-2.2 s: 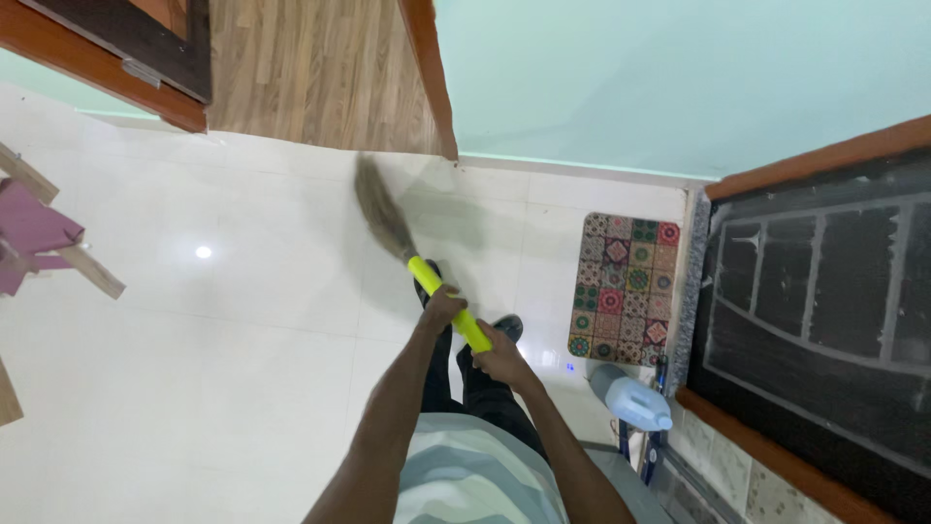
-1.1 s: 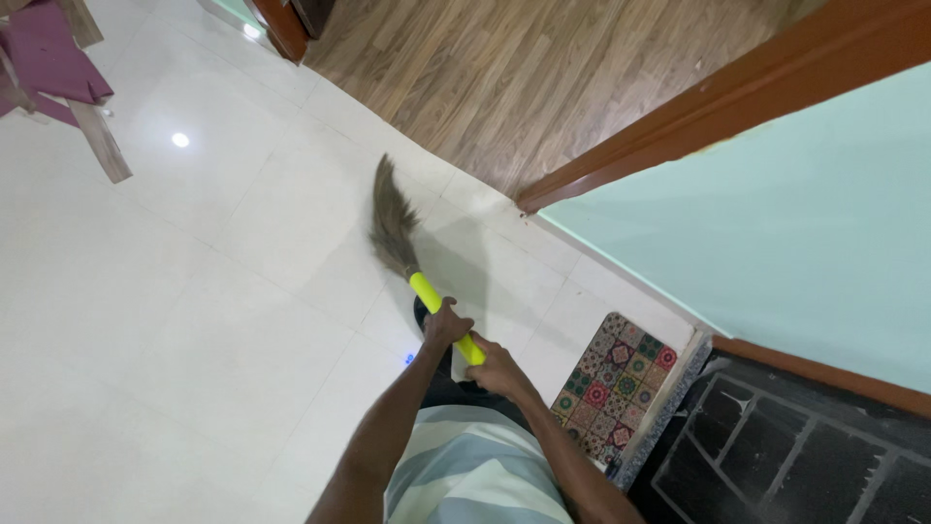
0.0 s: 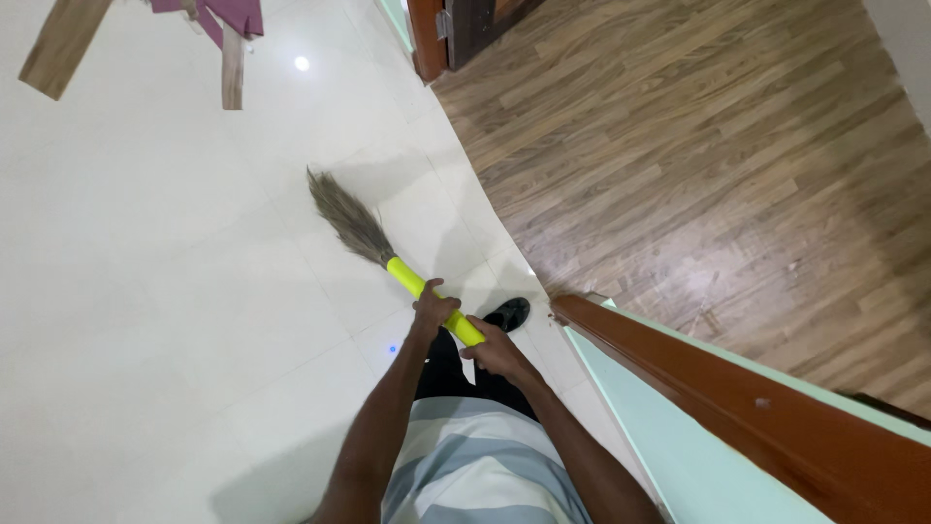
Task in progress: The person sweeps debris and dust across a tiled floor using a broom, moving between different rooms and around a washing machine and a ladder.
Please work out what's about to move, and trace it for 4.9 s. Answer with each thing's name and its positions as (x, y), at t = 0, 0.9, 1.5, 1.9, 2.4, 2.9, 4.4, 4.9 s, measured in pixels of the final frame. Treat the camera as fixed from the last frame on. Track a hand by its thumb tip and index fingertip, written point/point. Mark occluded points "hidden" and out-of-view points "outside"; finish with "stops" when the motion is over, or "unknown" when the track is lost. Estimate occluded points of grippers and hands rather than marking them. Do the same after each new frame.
grass broom with neon yellow handle: (393, 263) (434, 215) (319, 133) (436, 211) (284, 98) (360, 75) (490, 142) (422, 78)
left hand: (456, 303)/(440, 283) (429, 274)/(433, 277) (373, 228)/(375, 218) (436, 292)/(440, 292) (347, 168)/(347, 161) (400, 151)/(405, 145) (540, 72)/(543, 78) (503, 42)/(489, 47)
right hand: (462, 354)/(459, 319) (381, 266)/(381, 264) (328, 243)/(350, 220) (366, 288)/(396, 270) (299, 172)/(320, 150) (347, 151)/(363, 130) (563, 75)/(561, 81) (552, 45)/(517, 27)

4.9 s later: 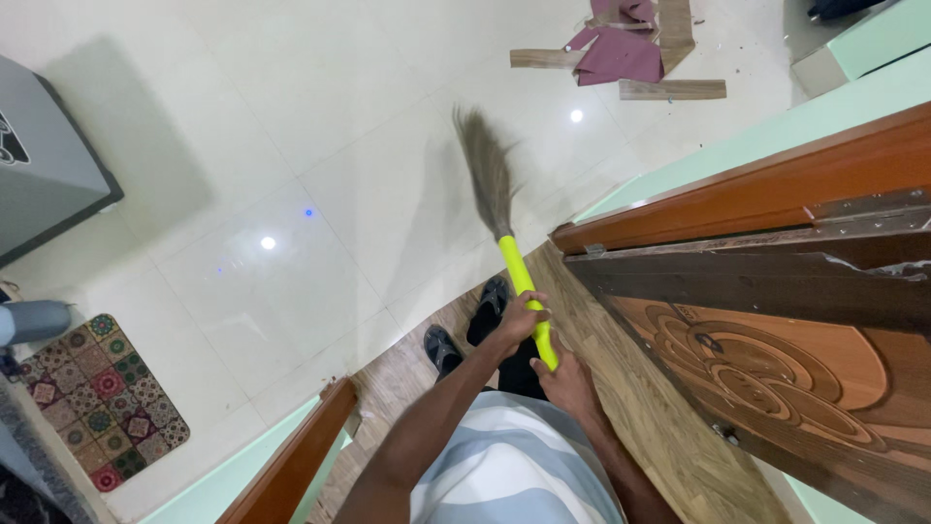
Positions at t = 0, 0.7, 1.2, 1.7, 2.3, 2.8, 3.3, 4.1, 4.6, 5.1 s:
grass broom with neon yellow handle: (506, 242) (439, 223) (540, 91) (558, 128) (519, 141) (581, 41) (552, 37) (381, 63) outside outside
left hand: (549, 314)/(546, 300) (498, 248)/(492, 244) (553, 180)/(550, 170) (558, 210)/(550, 200) (459, 194)/(451, 184) (523, 121)/(533, 113) (539, 116)/(543, 107) (445, 71)/(435, 85) (496, 22)/(479, 24) outside
right hand: (533, 363)/(551, 328) (496, 268)/(502, 253) (532, 189)/(548, 171) (542, 192)/(539, 201) (453, 131)/(460, 150) (490, 80)/(519, 104) (525, 69)/(532, 79) (470, 45)/(462, 51) (483, 10)/(483, 19) outside

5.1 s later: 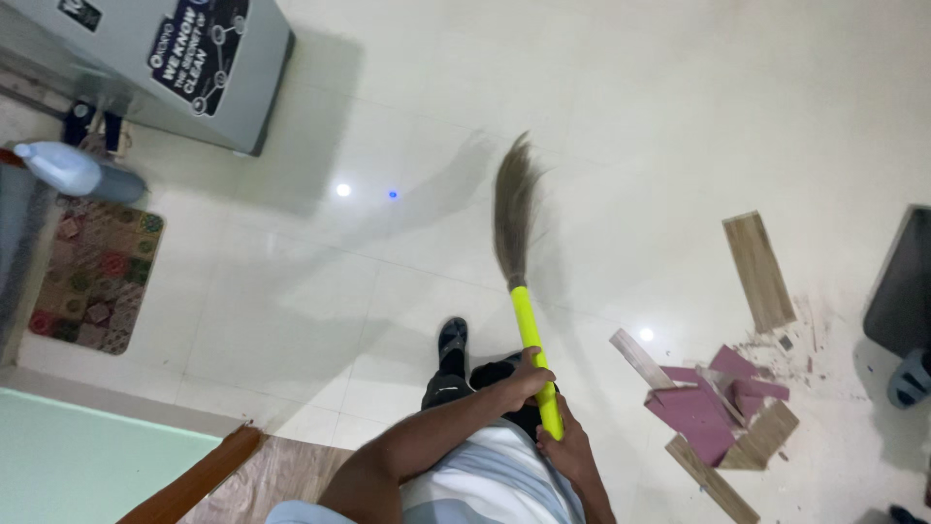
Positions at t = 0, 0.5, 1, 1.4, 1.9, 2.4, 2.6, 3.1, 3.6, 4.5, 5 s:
grass broom with neon yellow handle: (519, 290) (416, 300) (562, 231) (499, 172) (394, 173) (523, 122) (539, 102) outside outside outside outside
left hand: (557, 383)/(544, 353) (486, 302)/(453, 310) (595, 285)/(566, 264) (547, 237)/(501, 233) (451, 189)/(449, 195) (523, 176)/(531, 174) (520, 149)/(529, 158) (416, 64)/(404, 68) outside/(426, 7) outside outside
right hand: (543, 434)/(561, 395) (491, 321)/(489, 320) (577, 298)/(570, 303) (567, 267)/(562, 250) (462, 206)/(462, 196) (502, 177)/(497, 182) (503, 138)/(499, 142) (408, 66)/(432, 54) (435, 11)/(441, 22) outside outside

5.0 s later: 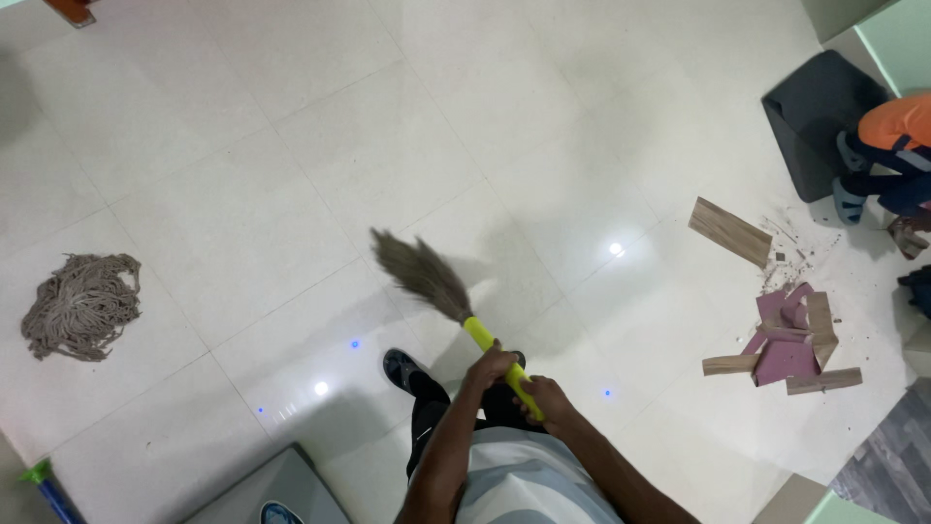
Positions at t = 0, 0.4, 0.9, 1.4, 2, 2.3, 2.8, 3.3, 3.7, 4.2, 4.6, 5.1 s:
grass broom with neon yellow handle: (470, 322) (477, 249) (344, 237) (538, 163) (342, 64) (379, 57) outside outside outside outside outside outside
left hand: (518, 357)/(494, 338) (508, 314)/(484, 293) (398, 246)/(378, 252) (546, 219)/(525, 206) (386, 105)/(385, 109) (415, 97)/(412, 111) (479, 54)/(474, 67) outside outside outside outside outside
right hand: (521, 385)/(517, 385) (505, 358)/(527, 326) (423, 254)/(420, 247) (537, 206)/(536, 210) (408, 115)/(411, 97) (408, 91)/(411, 101) (455, 23)/(474, 43) outside outside outside outside outside

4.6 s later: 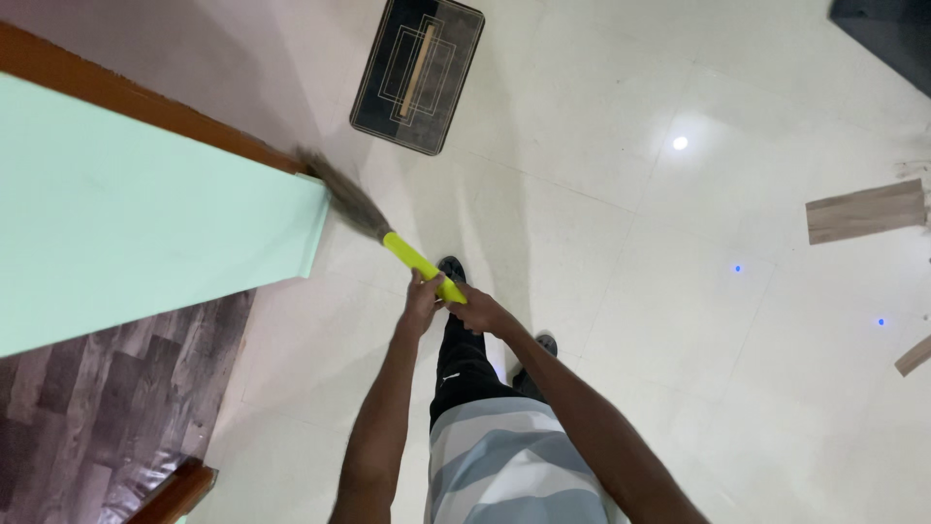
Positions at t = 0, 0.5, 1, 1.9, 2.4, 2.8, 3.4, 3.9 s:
grass broom with neon yellow handle: (388, 237) (564, 229) (512, 123) (774, 86) outside outside outside outside
left hand: (441, 274)/(432, 267) (574, 290)/(561, 275) (547, 204)/(535, 193) (728, 163)/(700, 148) (598, 20)/(585, 25) (667, 43)/(653, 54) outside outside
right hand: (448, 305)/(450, 294) (547, 306)/(552, 302) (548, 232)/(563, 201) (703, 166)/(732, 170) (613, 29)/(614, 23) (661, 32)/(661, 49) outside outside

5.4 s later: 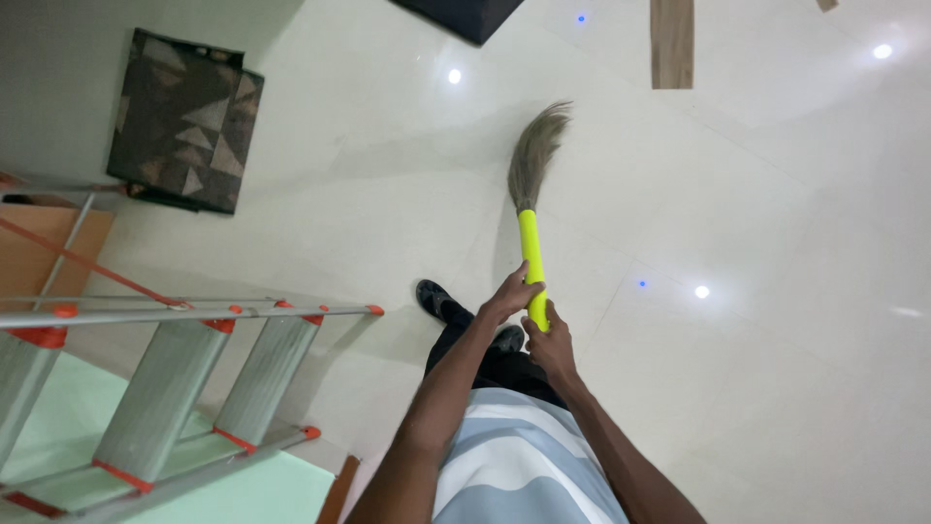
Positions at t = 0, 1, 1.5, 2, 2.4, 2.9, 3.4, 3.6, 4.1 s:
grass broom with neon yellow handle: (527, 213) (628, 322) (630, 435) (600, 268) (669, 280) (685, 337) (762, 292) (807, 369) (823, 307)
left hand: (542, 284)/(530, 260) (591, 383)/(572, 360) (584, 484)/(563, 460) (586, 329)/(566, 314) (616, 358)/(614, 299) (634, 370)/(623, 328) (703, 349)/(681, 315) (726, 407)/(719, 358) (761, 342)/(746, 336)
right hand: (523, 316)/(534, 299) (576, 431)/(603, 416) (553, 461)/(550, 458) (550, 339)/(549, 337) (630, 374)/(630, 378) (656, 378)/(662, 376) (744, 401)/(748, 379) (758, 429)/(763, 424) (816, 360)/(802, 350)

